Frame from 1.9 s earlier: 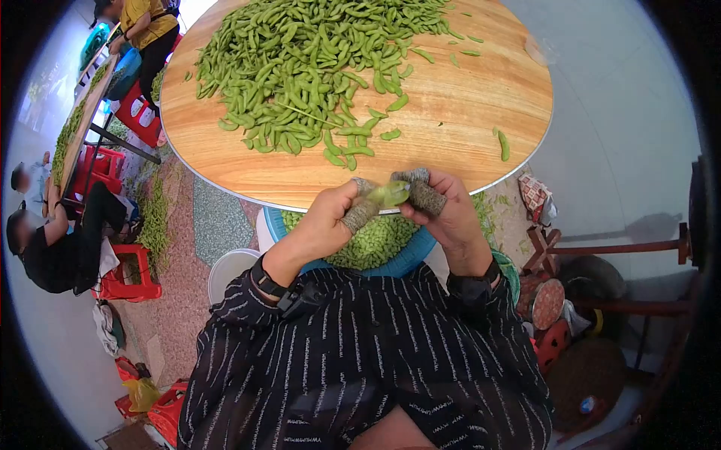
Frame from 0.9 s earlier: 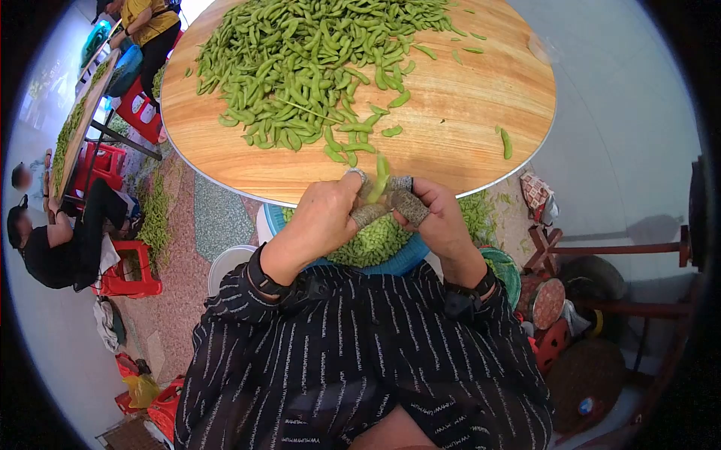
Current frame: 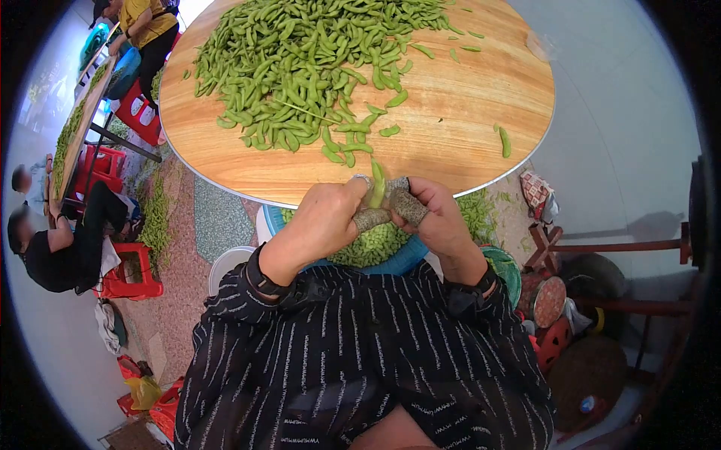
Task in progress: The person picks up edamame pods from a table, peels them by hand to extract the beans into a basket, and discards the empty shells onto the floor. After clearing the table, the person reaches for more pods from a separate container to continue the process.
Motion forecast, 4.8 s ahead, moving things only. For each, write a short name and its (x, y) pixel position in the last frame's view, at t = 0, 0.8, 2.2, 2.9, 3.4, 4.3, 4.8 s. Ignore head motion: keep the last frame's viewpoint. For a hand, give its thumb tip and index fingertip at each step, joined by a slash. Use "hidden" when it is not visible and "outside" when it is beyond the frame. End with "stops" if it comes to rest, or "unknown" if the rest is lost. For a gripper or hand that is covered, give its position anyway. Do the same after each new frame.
green edamame pod: (377, 184) (377, 188) (380, 190) (384, 179) (386, 192) (370, 204) (368, 201)
left hand: (374, 213)/(356, 199) (369, 214)/(359, 202) (370, 217)/(359, 204) (378, 204)/(375, 196) (365, 199)/(369, 204) (359, 227)/(374, 209) (363, 215)/(366, 209)
right hand: (391, 203)/(385, 200) (387, 209)/(381, 204) (387, 213)/(380, 209) (382, 209)/(381, 198) (384, 218)/(382, 200) (383, 233)/(379, 218) (381, 224)/(384, 214)

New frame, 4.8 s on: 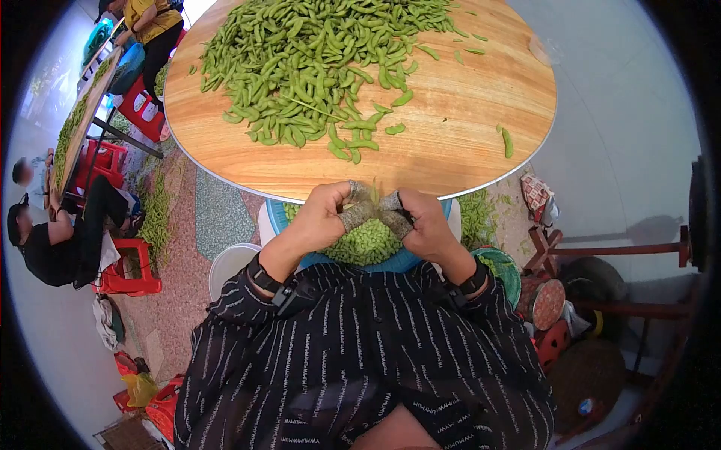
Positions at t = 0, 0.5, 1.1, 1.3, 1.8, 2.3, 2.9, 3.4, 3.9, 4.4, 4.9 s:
green edamame pod: (374, 196) (379, 198) (367, 209) (414, 204) (419, 199) hidden hidden hidden hidden hidden hidden
left hand: (369, 209)/(371, 204) (365, 213)/(361, 207) (358, 227)/(364, 205) (351, 241)/(363, 229) (355, 150)/(360, 136) (359, 118)/(358, 109) (370, 197)/(375, 188) (355, 211)/(362, 188) (352, 210)/(361, 196) (359, 214)/(367, 194) (371, 204)/(374, 199)
right hand: (387, 219)/(390, 209) (385, 204)/(373, 193) (379, 217)/(372, 205) (427, 204)/(422, 193) (433, 197)/(429, 192) (496, 245)/(497, 242) (393, 198)/(386, 180) (396, 201)/(385, 195) (390, 204)/(382, 194) (386, 202)/(380, 202) (386, 207)/(378, 202)

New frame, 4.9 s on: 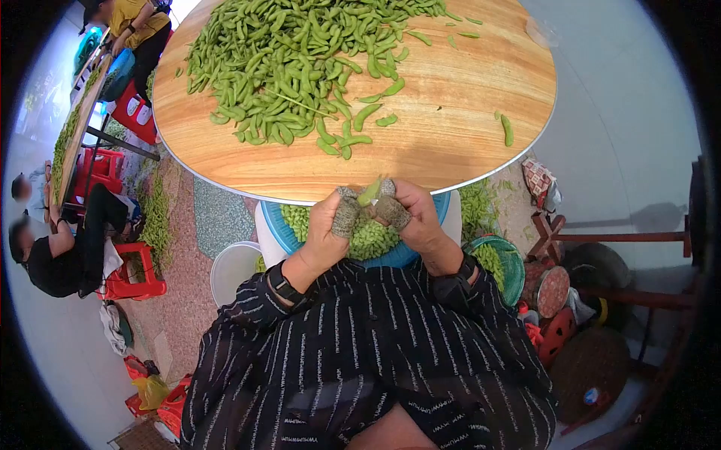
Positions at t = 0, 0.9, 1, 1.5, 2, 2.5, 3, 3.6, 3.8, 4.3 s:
green edamame pod: (370, 192) (372, 205) (368, 205) (365, 204) (396, 213) hidden hidden hidden hidden hidden
green edamame pod: (357, 139) (357, 139) (357, 139) (357, 139) (357, 139) (357, 150) (357, 166) (367, 187) (375, 177) (374, 172)
left hand: (360, 204)/(365, 198) (365, 216)/(363, 204) (363, 213)/(359, 201) (349, 197)/(358, 209) (364, 241)/(372, 220) (368, 144)/(358, 138) (353, 172)/(357, 154) (355, 193)/(356, 181) (338, 187)/(339, 177) (376, 184)/(366, 170)
right hand: (377, 206)/(369, 201) (378, 216)/(367, 214) (371, 218)/(362, 216) (377, 220)/(373, 210) (409, 221)/(404, 212) (489, 248)/(491, 239) (383, 206)/(374, 168) (391, 198)/(384, 182) (403, 192)/(398, 176) (440, 188)/(432, 181)

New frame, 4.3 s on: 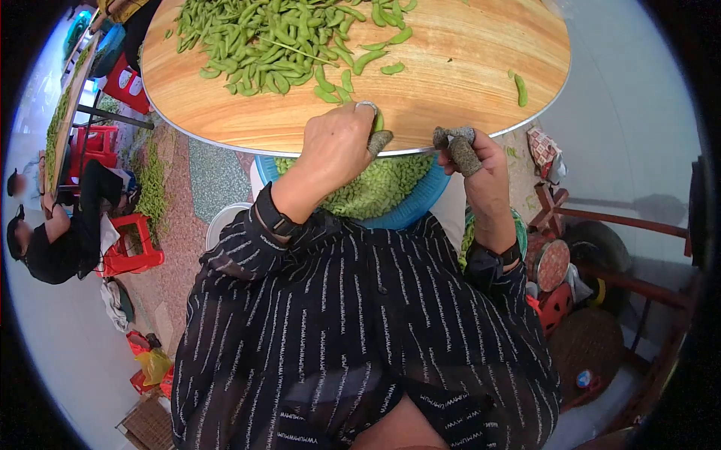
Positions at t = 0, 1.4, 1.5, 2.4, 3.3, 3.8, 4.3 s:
green edamame pod: (379, 121) (382, 135) (381, 134) (378, 141) (373, 140) (360, 150) (362, 146)
left hand: (381, 134)/(369, 118) (364, 157)/(374, 134) (362, 157)/(369, 135) (365, 140)/(368, 148) (370, 162)/(359, 150) (345, 124)/(358, 145) (357, 164)/(362, 159)
right hand: (453, 141)/(444, 133) (390, 144)/(384, 143) (389, 145)/(383, 144) (386, 155)/(381, 152) (374, 156)/(368, 155) (372, 167)/(375, 153) (371, 164)/(366, 156)

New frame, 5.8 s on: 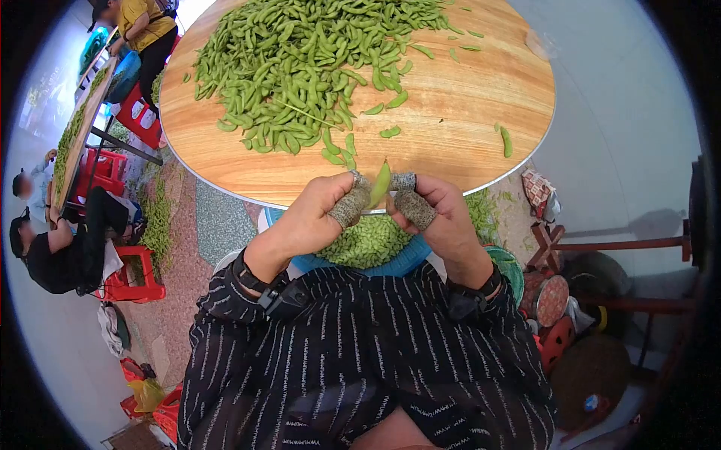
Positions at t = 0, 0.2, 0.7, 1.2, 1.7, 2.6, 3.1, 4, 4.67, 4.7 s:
green edamame pod: (380, 186) (382, 190) (384, 189) (381, 195) (378, 198) (366, 197) (369, 209) hidden hidden hidden
left hand: (366, 202)/(371, 202) (361, 212)/(373, 201) (357, 217)/(361, 197) (376, 218)/(381, 204) (349, 191)/(367, 209) (365, 211)/(370, 202) (357, 229)/(359, 210) (351, 229)/(354, 211) (345, 161)/(366, 147) (344, 135)/(363, 123)
right hand: (396, 203)/(387, 199) (394, 204)/(388, 206) (396, 202)/(388, 192) (389, 213)/(379, 206) (391, 209)/(383, 208) (388, 219)/(386, 208) (383, 218)/(379, 215) (370, 238)/(369, 231) (495, 257)/(500, 250) (495, 259)/(500, 253)

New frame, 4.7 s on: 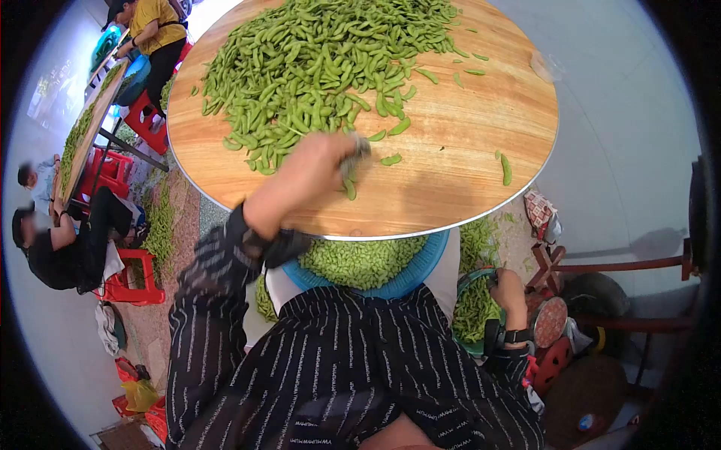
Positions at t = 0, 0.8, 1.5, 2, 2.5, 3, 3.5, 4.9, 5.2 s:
green edamame pod: hidden hidden (390, 178) (375, 218) (376, 221) (375, 225) (370, 224) (359, 235) (357, 235)
left hand: (345, 166)/(364, 154) (342, 137)/(353, 127) (374, 187)/(370, 171) (367, 239)/(366, 223) (355, 238)/(363, 225) (358, 243)/(359, 230) (359, 234)/(365, 238) (359, 244)/(362, 228) (352, 251)/(359, 235)
right hand: (491, 284)/(497, 277) (457, 254)/(458, 249) (414, 205)/(399, 191) (391, 227)/(384, 215) (390, 236)/(381, 226) (387, 235)/(380, 232) (377, 238)/(369, 235) (379, 251)/(370, 245) (369, 251)/(364, 247)

